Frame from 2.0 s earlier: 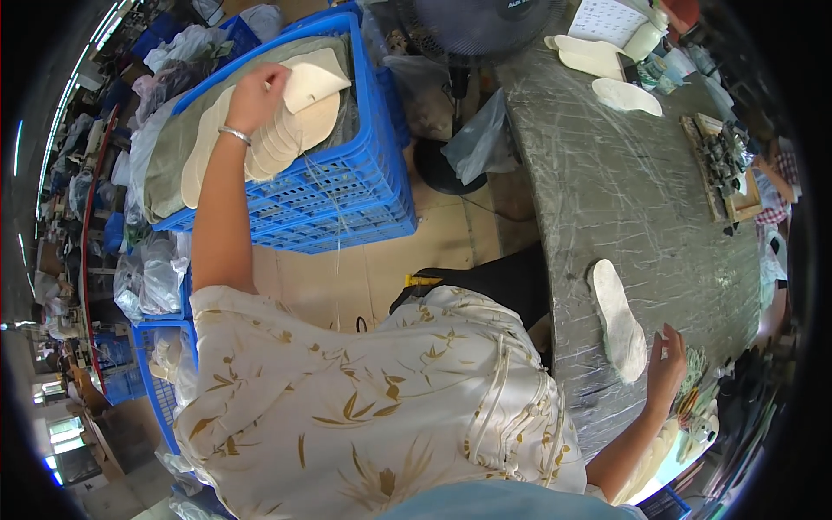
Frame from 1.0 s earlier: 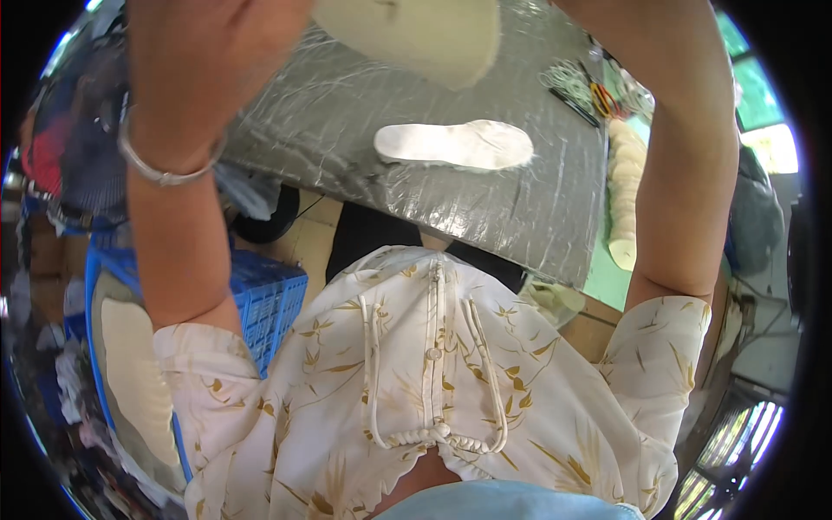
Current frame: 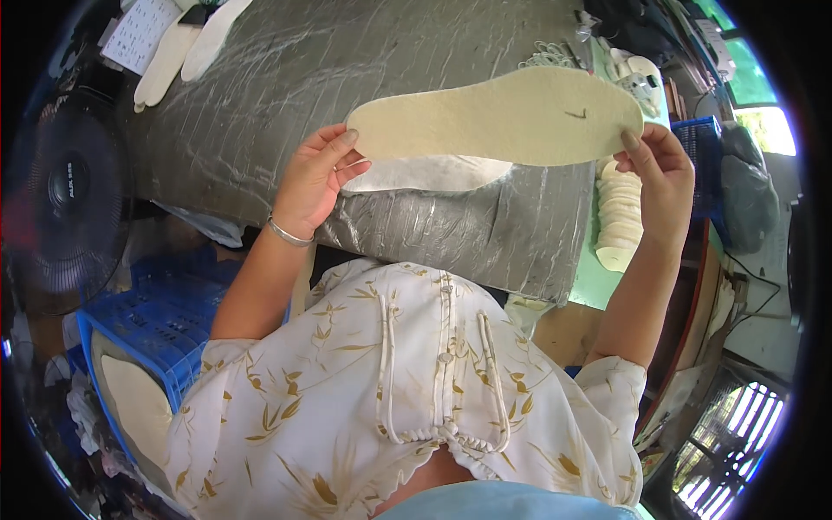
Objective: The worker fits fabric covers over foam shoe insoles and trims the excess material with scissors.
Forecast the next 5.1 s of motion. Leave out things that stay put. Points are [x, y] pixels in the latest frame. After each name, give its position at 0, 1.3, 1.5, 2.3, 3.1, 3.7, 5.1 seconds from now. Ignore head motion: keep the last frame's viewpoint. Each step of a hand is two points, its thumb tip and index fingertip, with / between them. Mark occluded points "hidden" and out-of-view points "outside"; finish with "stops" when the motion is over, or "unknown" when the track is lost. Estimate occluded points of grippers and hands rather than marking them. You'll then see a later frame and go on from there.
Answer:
cream foam insole marked 7: [494, 120] [436, 175] [433, 175] [432, 176] [430, 184] [434, 188] [468, 150]
white fleece insole cover: [422, 174] [422, 174] [422, 174] [422, 174] [422, 174] [422, 174] [472, 171]
left hand: [345, 138]/[351, 130] [342, 191]/[319, 168] [343, 191]/[318, 169] [332, 198]/[312, 180] [323, 207]/[304, 189] [315, 213]/[298, 193] [492, 142]/[480, 147]
right hand: [626, 139]/[626, 132] [564, 170]/[567, 173] [561, 170]/[563, 172] [538, 167]/[537, 170] [523, 172]/[523, 177] [521, 181]/[524, 182] [502, 218]/[507, 205]

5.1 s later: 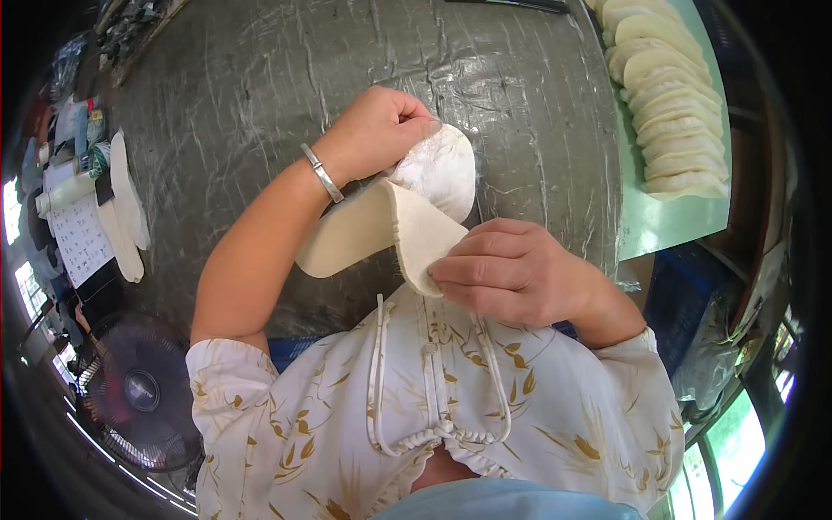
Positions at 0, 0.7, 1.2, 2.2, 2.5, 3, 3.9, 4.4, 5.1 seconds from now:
cream foam insole marked 7: [383, 224] [398, 225] [418, 208] [418, 214] [381, 261] [371, 300] [341, 230] [390, 303] [244, 101]
white fleece insole cover: [432, 179] [423, 164] [478, 126] [459, 113] [430, 348] [431, 431] [333, 429] [324, 467] [358, 478]
left hand: [433, 130]/[425, 142] [426, 101]/[433, 112] [465, 120]/[467, 131] [420, 138]/[439, 126] [375, 145]/[452, 111] [497, 208]/[551, 142] [315, 189]/[400, 189] [337, 259]/[390, 221] [105, 96]/[130, 97]
right hand: [467, 295]/[464, 285] [502, 209]/[497, 193] [525, 158]/[518, 141] [541, 158]/[518, 131] [509, 217]/[469, 131] [511, 294]/[551, 269] [435, 288]/[404, 308] [470, 357]/[401, 395] [469, 444]/[448, 460]

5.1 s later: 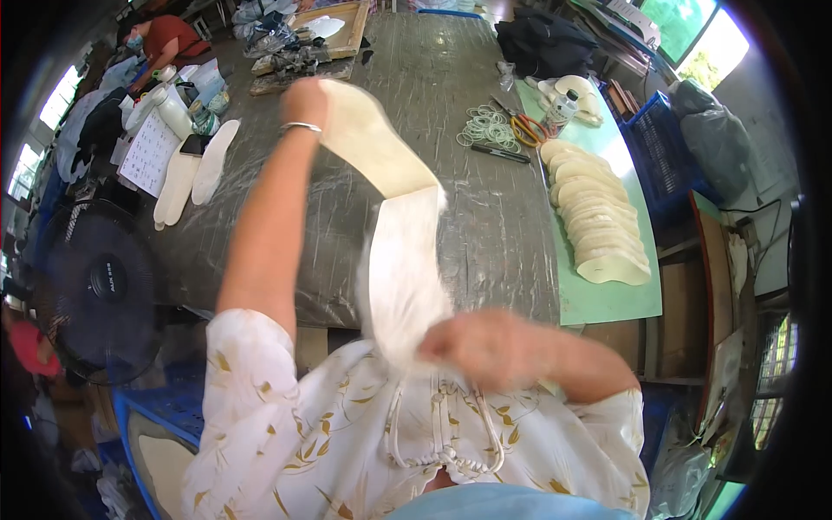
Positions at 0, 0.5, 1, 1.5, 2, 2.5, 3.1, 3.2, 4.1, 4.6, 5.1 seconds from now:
cream foam insole marked 7: [377, 146] [411, 161] [466, 144] [472, 145] [474, 147] [458, 150] [449, 165] [447, 166] [449, 174] stops
white fleece insole cover: [406, 266] [443, 232] [449, 207] [457, 208] [460, 208] [443, 199] [436, 204] [433, 203] [435, 200] [437, 209] [439, 208]
left hand: [334, 79]/[330, 94] [388, 79]/[382, 89] [457, 138]/[457, 134] [456, 135]/[467, 149] [460, 151]/[471, 155] [422, 145]/[430, 142] [391, 142]/[406, 139] [384, 141]/[401, 136] [373, 148]/[396, 141] [365, 143]/[389, 141] [370, 132]/[395, 132]
right hand: [470, 332]/[458, 325] [492, 235]/[479, 209] [485, 176]/[489, 161] [487, 170]/[491, 161] [490, 171]/[494, 163] [484, 186]/[488, 169] [469, 204]/[474, 198] [466, 205]/[473, 199] [468, 204]/[474, 205] [468, 207]/[472, 192] [463, 199]/[459, 192]

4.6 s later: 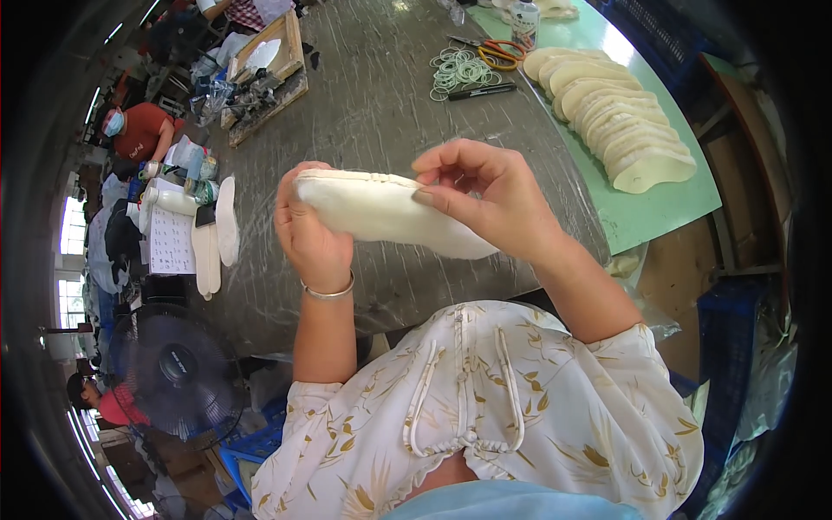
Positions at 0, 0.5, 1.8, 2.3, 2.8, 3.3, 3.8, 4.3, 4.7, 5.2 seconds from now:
cream foam insole marked 7: [383, 177] [387, 170] [400, 159] [414, 217] [416, 232] [391, 189] [371, 186] [376, 176] [369, 157] [383, 125]
white fleece insole cover: [393, 214] [397, 209] [409, 186] [417, 230] [423, 243] [403, 205] [387, 214] [391, 216] [398, 204] [419, 198]
left hand: [289, 190]/[313, 171] [290, 174]/[317, 156] [382, 218]/[359, 175] [392, 237]/[395, 224] [408, 242]/[414, 231] [351, 228]/[311, 205] [377, 219]/[378, 194] [380, 216]/[376, 195] [396, 206]/[384, 190] [411, 181]/[400, 177]
right hand: [424, 196]/[423, 176] [413, 191]/[410, 183] [480, 155]/[470, 135] [478, 206]/[467, 182] [450, 227]/[446, 217] [460, 199]/[455, 192] [421, 205]/[408, 190] [410, 198]/[408, 191] [403, 184]/[404, 172] [408, 167]/[421, 152]

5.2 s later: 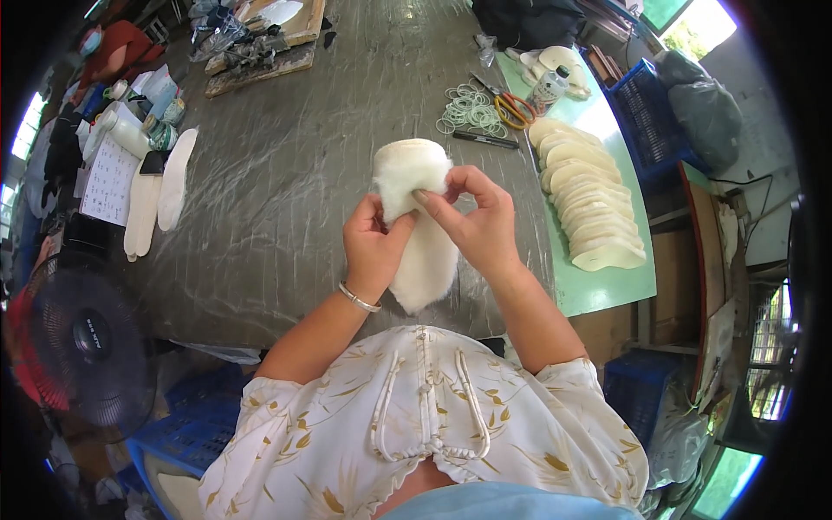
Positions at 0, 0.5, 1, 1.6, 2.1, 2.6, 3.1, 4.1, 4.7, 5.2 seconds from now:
cream foam insole marked 7: [411, 144] [396, 158] [415, 169] [414, 179] [389, 204] [417, 144] [449, 134] [439, 145] [440, 155] [435, 175]
white fleece insole cover: [420, 231] [432, 219] [435, 242] [426, 261] [388, 268] [431, 205] [431, 202] [426, 213] [430, 234] [436, 226]
left hand: [413, 210]/[403, 202] [386, 179]/[417, 175] [398, 181]/[422, 164] [408, 185]/[418, 181] [368, 146]/[374, 161] [389, 119]/[418, 133] [435, 128]/[443, 132] [438, 223]/[454, 194] [450, 230]/[465, 209] [461, 245]/[464, 225]
right hand: [424, 199]/[442, 188] [433, 195]/[443, 170] [427, 202]/[432, 193] [415, 238]/[415, 221] [412, 279]/[409, 273] [458, 207]/[462, 159] [475, 170]/[471, 154] [477, 189]/[486, 177] [485, 176]/[492, 174] [494, 182]/[495, 175]

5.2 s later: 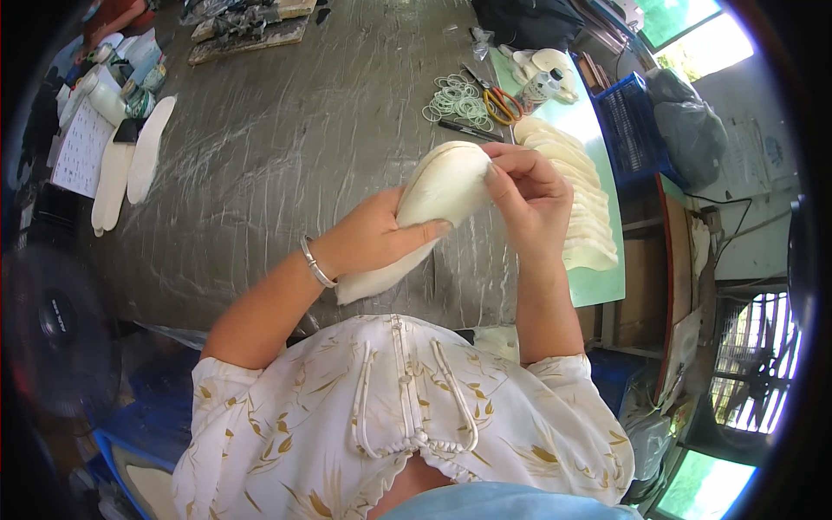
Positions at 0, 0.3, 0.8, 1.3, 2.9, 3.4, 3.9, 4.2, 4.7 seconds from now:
cream foam insole marked 7: [426, 161] [423, 178] [414, 191] [402, 225] [414, 164] [417, 163] [422, 171] [421, 165] [437, 172]
white fleece insole cover: [422, 214] [433, 205] [416, 235] [449, 206] [408, 202] [412, 183] [412, 186] [414, 184] [430, 193]
left hand: [447, 236]/[448, 215] [451, 224]/[451, 207] [415, 182]/[443, 213] [404, 269]/[414, 228] [345, 138]/[364, 113] [395, 168]/[395, 137] [405, 155]/[399, 150] [407, 156]/[403, 149] [376, 145]/[377, 133]
right hand: [487, 174]/[488, 168] [491, 171]/[490, 165] [493, 169]/[491, 168] [534, 156]/[530, 153] [441, 203]/[435, 183] [445, 200]/[449, 197] [444, 200]/[449, 199] [442, 190]/[441, 175] [471, 210]/[478, 200]

